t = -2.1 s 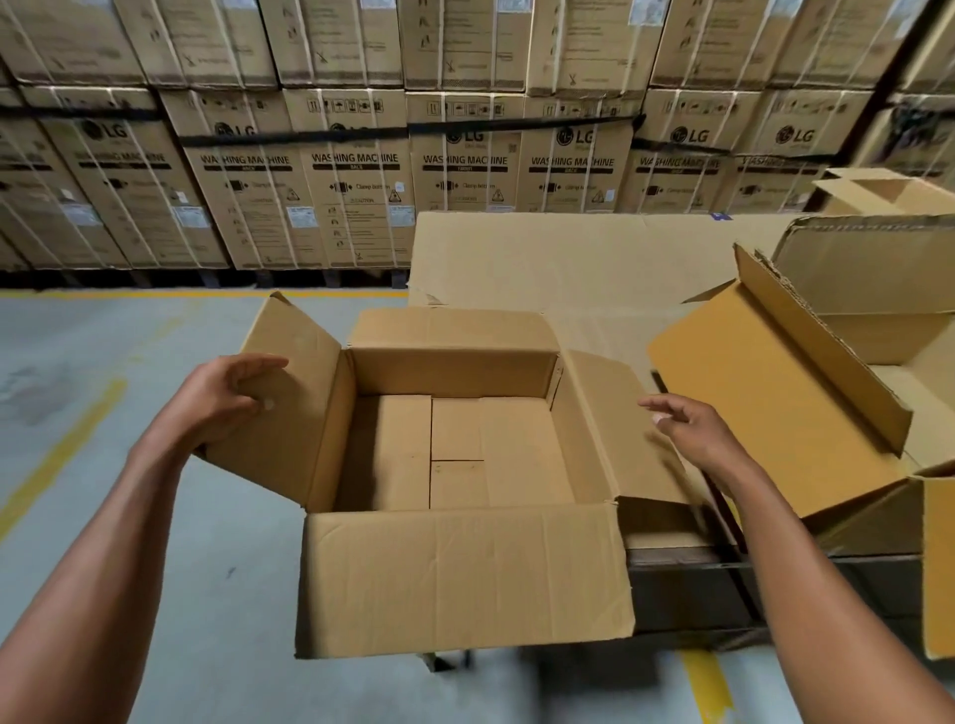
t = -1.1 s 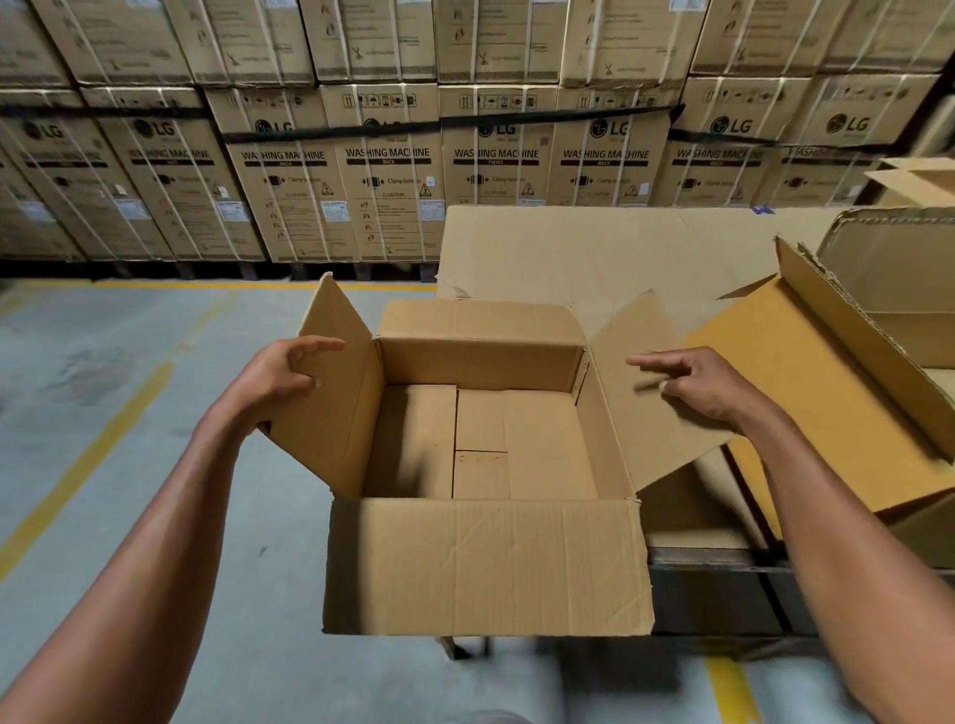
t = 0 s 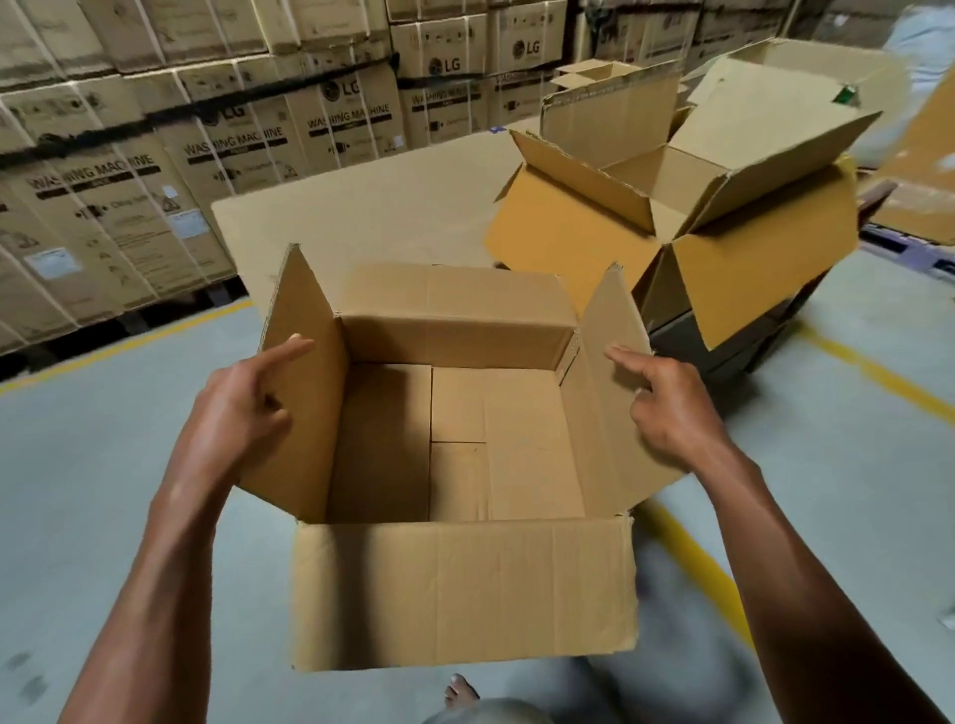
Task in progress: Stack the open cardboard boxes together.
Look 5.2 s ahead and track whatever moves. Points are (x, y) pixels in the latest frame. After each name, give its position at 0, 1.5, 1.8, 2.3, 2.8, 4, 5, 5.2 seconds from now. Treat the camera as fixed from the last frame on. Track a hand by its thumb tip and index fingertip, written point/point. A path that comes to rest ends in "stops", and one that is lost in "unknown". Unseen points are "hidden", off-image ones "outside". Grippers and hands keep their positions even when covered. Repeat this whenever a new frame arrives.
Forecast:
wide shallow brown cardboard box: (460, 436) outside outside outside (797, 17) (604, 206) (591, 243) (590, 245)
left hand: (273, 411)/(307, 337) outside outside outside outside (654, 82)/(644, 49) (629, 181)/(617, 153) (625, 184)/(612, 155)
right hand: (642, 398)/(614, 345) outside outside outside outside (835, 31)/(800, 17) (777, 124)/(749, 114) (775, 126)/(748, 114)

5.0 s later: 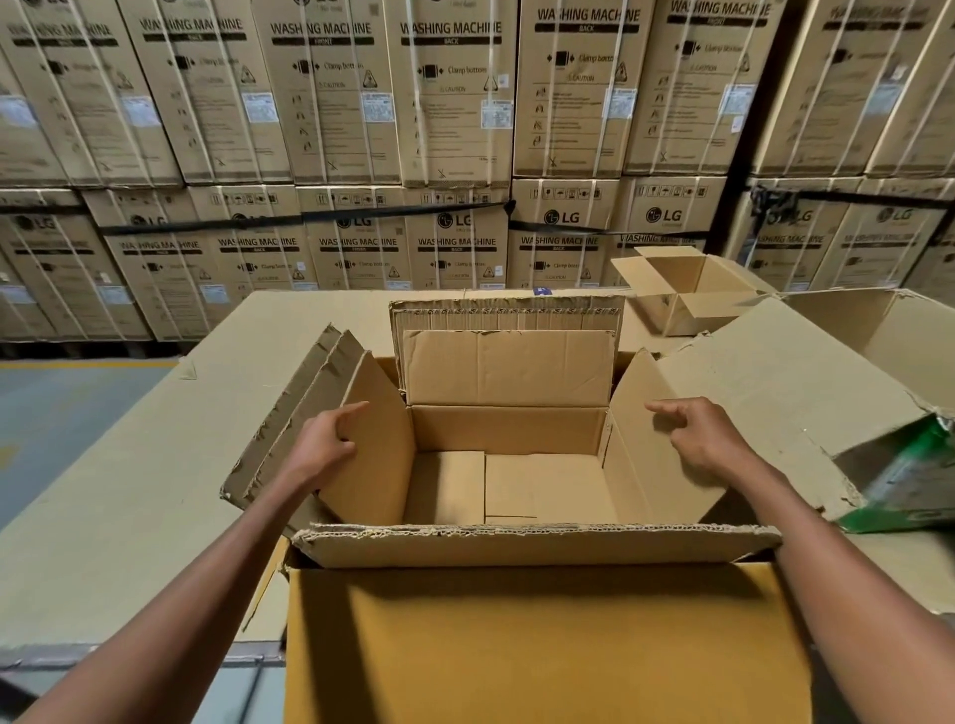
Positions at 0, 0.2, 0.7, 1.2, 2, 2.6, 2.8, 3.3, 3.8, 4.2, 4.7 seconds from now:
wide shallow brown cardboard box: (507, 463) (509, 465) (510, 464) (506, 465) (569, 433) stops
left hand: (345, 445)/(367, 402) (346, 447)/(367, 401) (336, 454)/(356, 400) (344, 443)/(372, 389) (587, 415)/(630, 348) outside outside outside outside outside outside
right hand: (684, 442)/(652, 406) (683, 442)/(654, 405) (722, 459)/(702, 419) (718, 466)/(719, 430) (954, 610)/(943, 558) outside outside outside outside outside outside

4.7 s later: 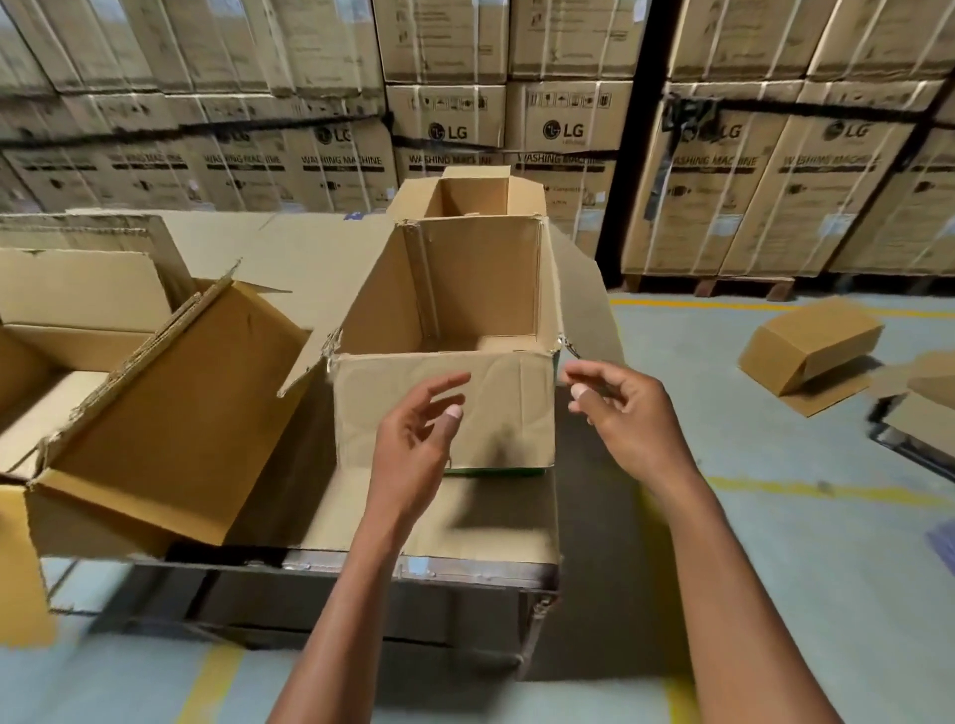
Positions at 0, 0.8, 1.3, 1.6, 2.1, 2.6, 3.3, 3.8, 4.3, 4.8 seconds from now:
deep cardboard box with green print: (452, 340) (452, 340) (452, 340) (452, 340) (470, 331) (458, 336) (484, 323) (562, 337) (779, 538) outside
left hand: (460, 403)/(469, 373) (575, 332)/(579, 306) (457, 343)/(447, 318) (486, 377)/(436, 376) (465, 405)/(422, 392) (477, 317)/(442, 288) (520, 334)/(466, 298) (771, 421)/(718, 373) outside unknown
right hand: (581, 387)/(565, 362) (651, 253)/(633, 243) (565, 200)/(550, 196) (506, 197)/(495, 194) (483, 202)/(465, 202) (499, 222)/(479, 215) (508, 151)/(494, 149) (537, 152)/(516, 135) (601, 289)/(587, 279) (596, 541)/(573, 596)

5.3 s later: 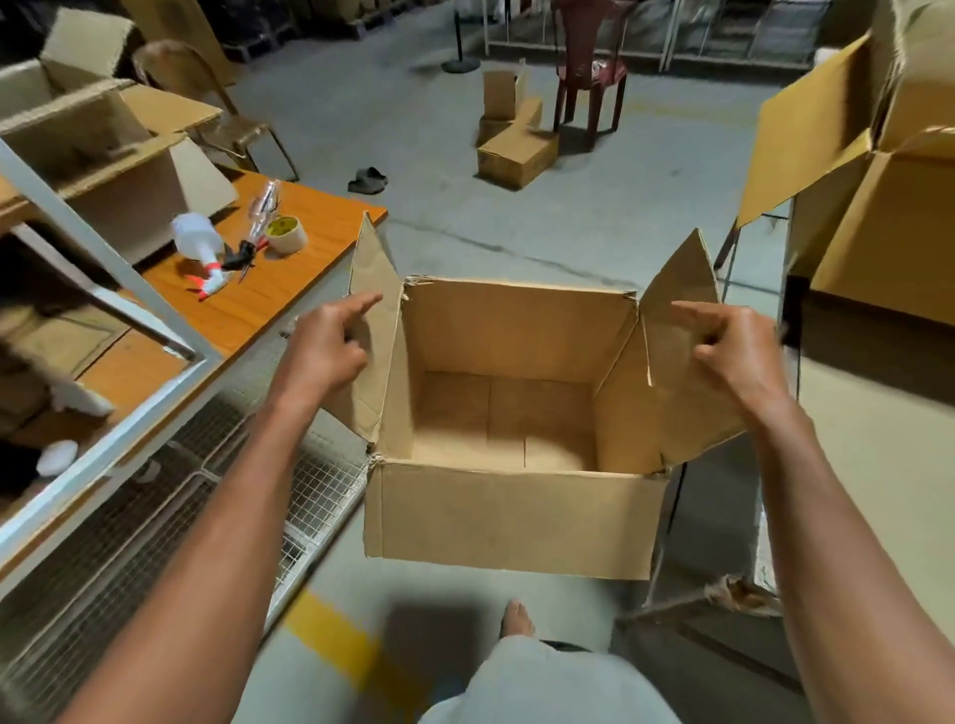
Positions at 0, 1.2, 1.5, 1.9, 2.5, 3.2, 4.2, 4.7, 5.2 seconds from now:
deep cardboard box with green print: (512, 418) (560, 177) (591, 150) (606, 145) (593, 98) (603, 27) outside outside outside
left hand: (343, 347)/(372, 286) (502, 96)/(531, 75) (552, 78)/(578, 57) (594, 68)/(625, 57) (624, 3)/outside outside outside outside outside
right hand: (701, 351)/(680, 300) (666, 156)/(675, 129) (678, 135)/(693, 111) (665, 137)/(687, 120) (601, 77)/(634, 60) outside outside outside outside

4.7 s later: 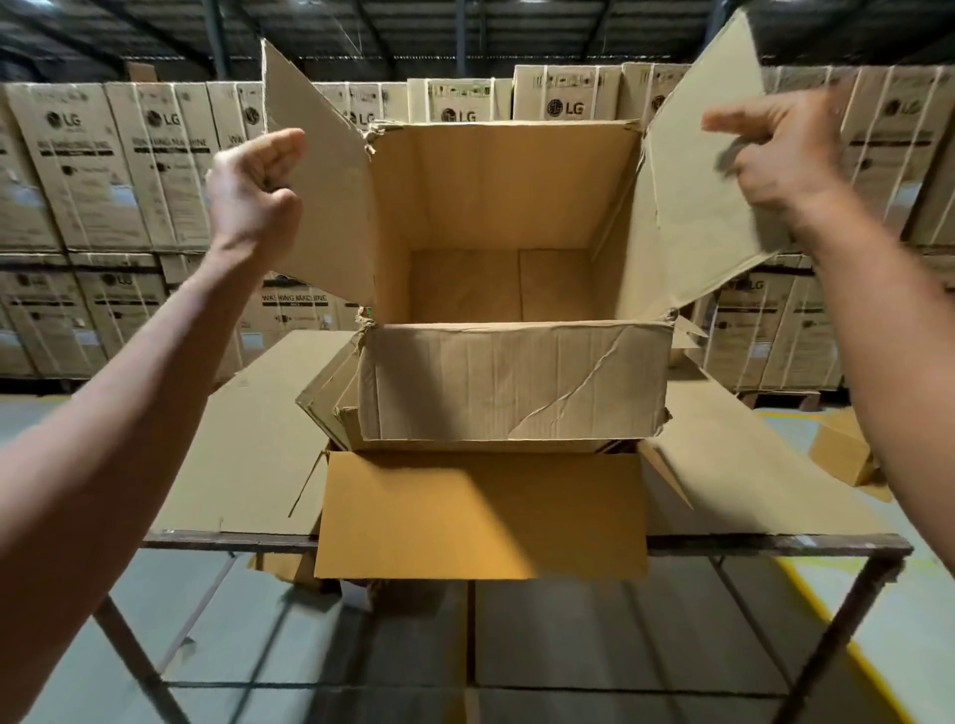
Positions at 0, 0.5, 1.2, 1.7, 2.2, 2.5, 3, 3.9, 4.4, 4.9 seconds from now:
deep cardboard box with green print: (510, 276) (482, 334) (469, 363) (472, 382) (473, 387) (473, 389) (476, 382) stops
left hand: (280, 207)/(297, 143) (334, 253)/(351, 224) (354, 306)/(372, 289) (340, 346)/(354, 328) (332, 359)/(349, 349) (333, 370)/(351, 359) (391, 339)/(407, 326) (682, 383)/(710, 365) (844, 514)/(866, 495) outside
right hand: (724, 164)/(708, 111) (642, 247)/(619, 224) (604, 303)/(584, 294) (611, 335)/(593, 325) (614, 367)/(607, 352) (604, 393)/(595, 382) (568, 349)/(562, 335) (743, 435)/(745, 411) (910, 546)/(903, 522) outside

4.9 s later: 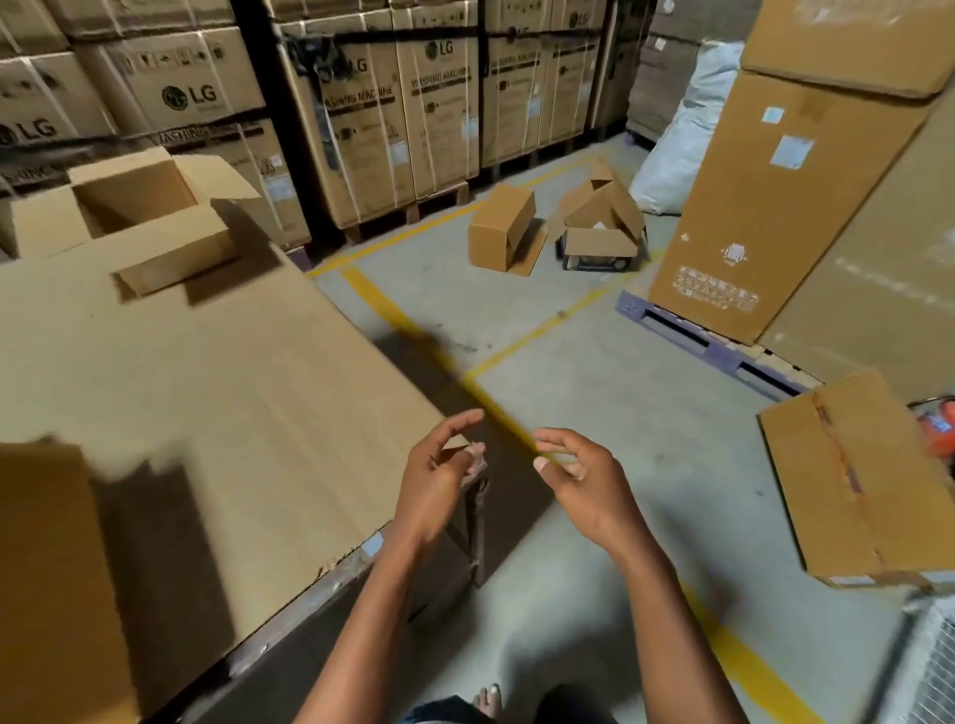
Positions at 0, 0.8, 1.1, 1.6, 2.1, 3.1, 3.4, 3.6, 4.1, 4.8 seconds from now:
small plain brown cardboard box: (146, 219) (146, 219) (146, 219) (146, 219) (146, 219) (146, 219) (159, 217) (160, 211) (158, 197) (236, 193)
left hand: (480, 452)/(487, 415) (490, 306)/(486, 286) (419, 256)/(415, 235) (342, 188)/(329, 183) (246, 180)/(233, 168) (151, 216)/(136, 213) (158, 220)/(142, 214) (142, 199)/(127, 197) (144, 179)/(111, 168) (285, 164)/(250, 154)
right hand: (539, 464)/(529, 436) (540, 282)/(529, 269) (467, 238)/(455, 224) (361, 195)/(351, 184) (259, 147)/(248, 141) (117, 147)/(109, 148) (122, 149)/(112, 150) (119, 147)/(109, 145) (114, 130)/(93, 125) (151, 134)/(133, 130)

